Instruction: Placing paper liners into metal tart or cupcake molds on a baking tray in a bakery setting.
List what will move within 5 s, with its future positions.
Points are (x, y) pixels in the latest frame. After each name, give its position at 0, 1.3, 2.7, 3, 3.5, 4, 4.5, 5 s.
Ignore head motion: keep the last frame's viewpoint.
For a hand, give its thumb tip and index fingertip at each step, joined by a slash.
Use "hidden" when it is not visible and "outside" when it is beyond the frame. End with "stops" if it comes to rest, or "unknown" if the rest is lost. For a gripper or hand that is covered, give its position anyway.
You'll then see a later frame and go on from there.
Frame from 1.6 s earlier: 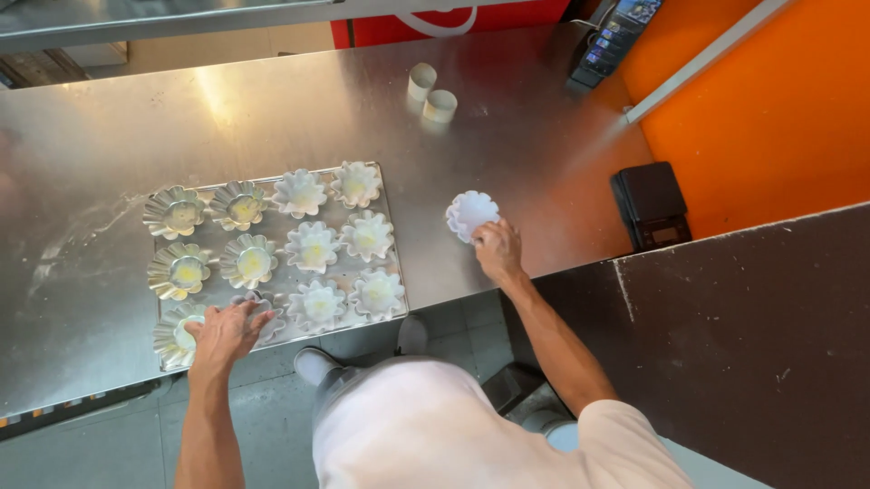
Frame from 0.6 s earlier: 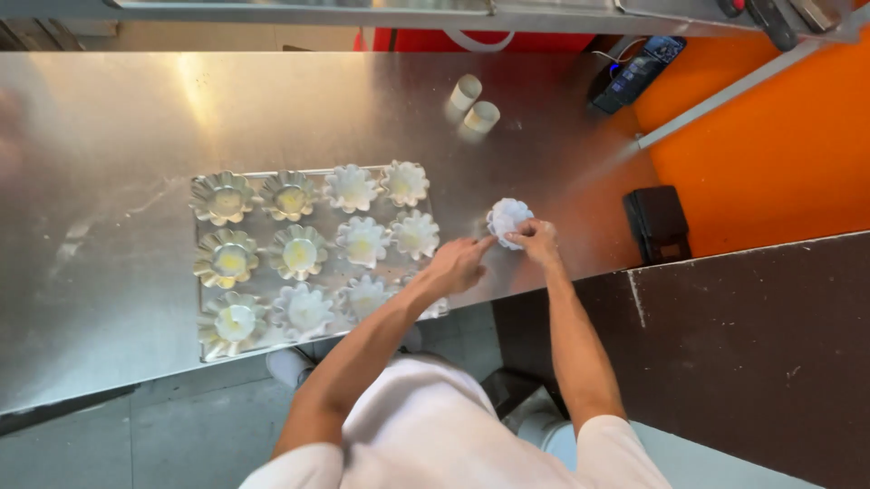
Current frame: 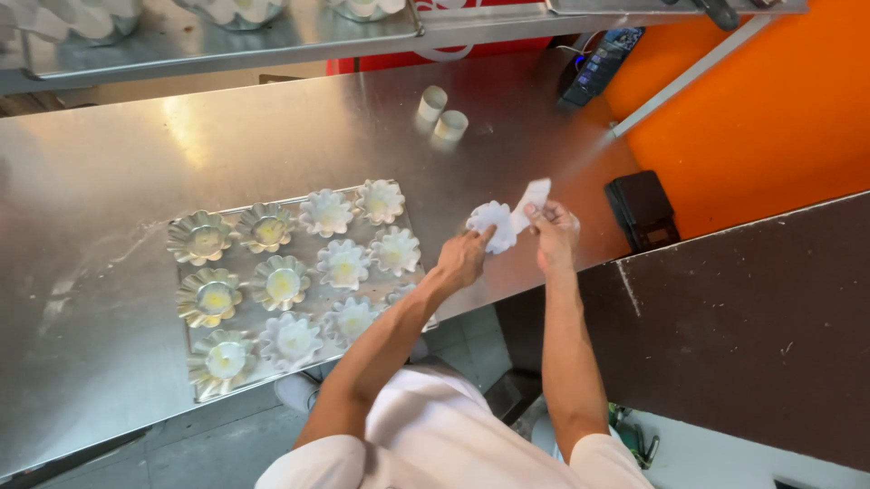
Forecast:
white fluted paper liner: (530, 202) (272, 281) (282, 290) stops
white fluted paper liner: hidden hidden (495, 227) (495, 226) (514, 213) (308, 221) (244, 229) (249, 228)
left hand: (474, 264)/(487, 236) (272, 342)/(259, 308) (478, 267)/(478, 253) (487, 265)/(487, 247) (487, 248)/(488, 246) (360, 315)/(360, 296) (264, 282)/(253, 245) (282, 289)/(263, 253)
right hand: (522, 210)/(528, 209) (283, 311)/(280, 309) (494, 254)/(495, 242) (498, 249)/(498, 250) (528, 217)/(528, 215) (332, 247)/(322, 248) (274, 253)/(274, 254) (276, 251)/(272, 246)

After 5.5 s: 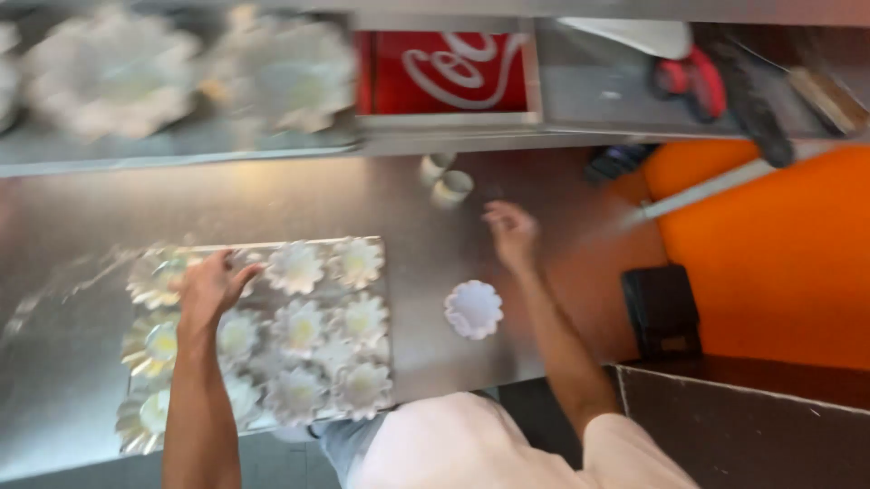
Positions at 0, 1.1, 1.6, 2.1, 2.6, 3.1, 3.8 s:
white fluted paper liner: (238, 269) (257, 268) stops
left hand: (259, 266)/(234, 250) (483, 346)/(473, 336) (468, 339)/(459, 322) (467, 337)/(459, 321) (473, 332)/(463, 317) (475, 330)/(464, 316) (468, 349)/(469, 317)
right hand: (495, 217)/(489, 204) (625, 187)/(623, 166) (647, 157)/(650, 151) (651, 159)/(657, 157) (638, 170)/(642, 165) (633, 178)/(641, 167) (616, 178)/(628, 162)

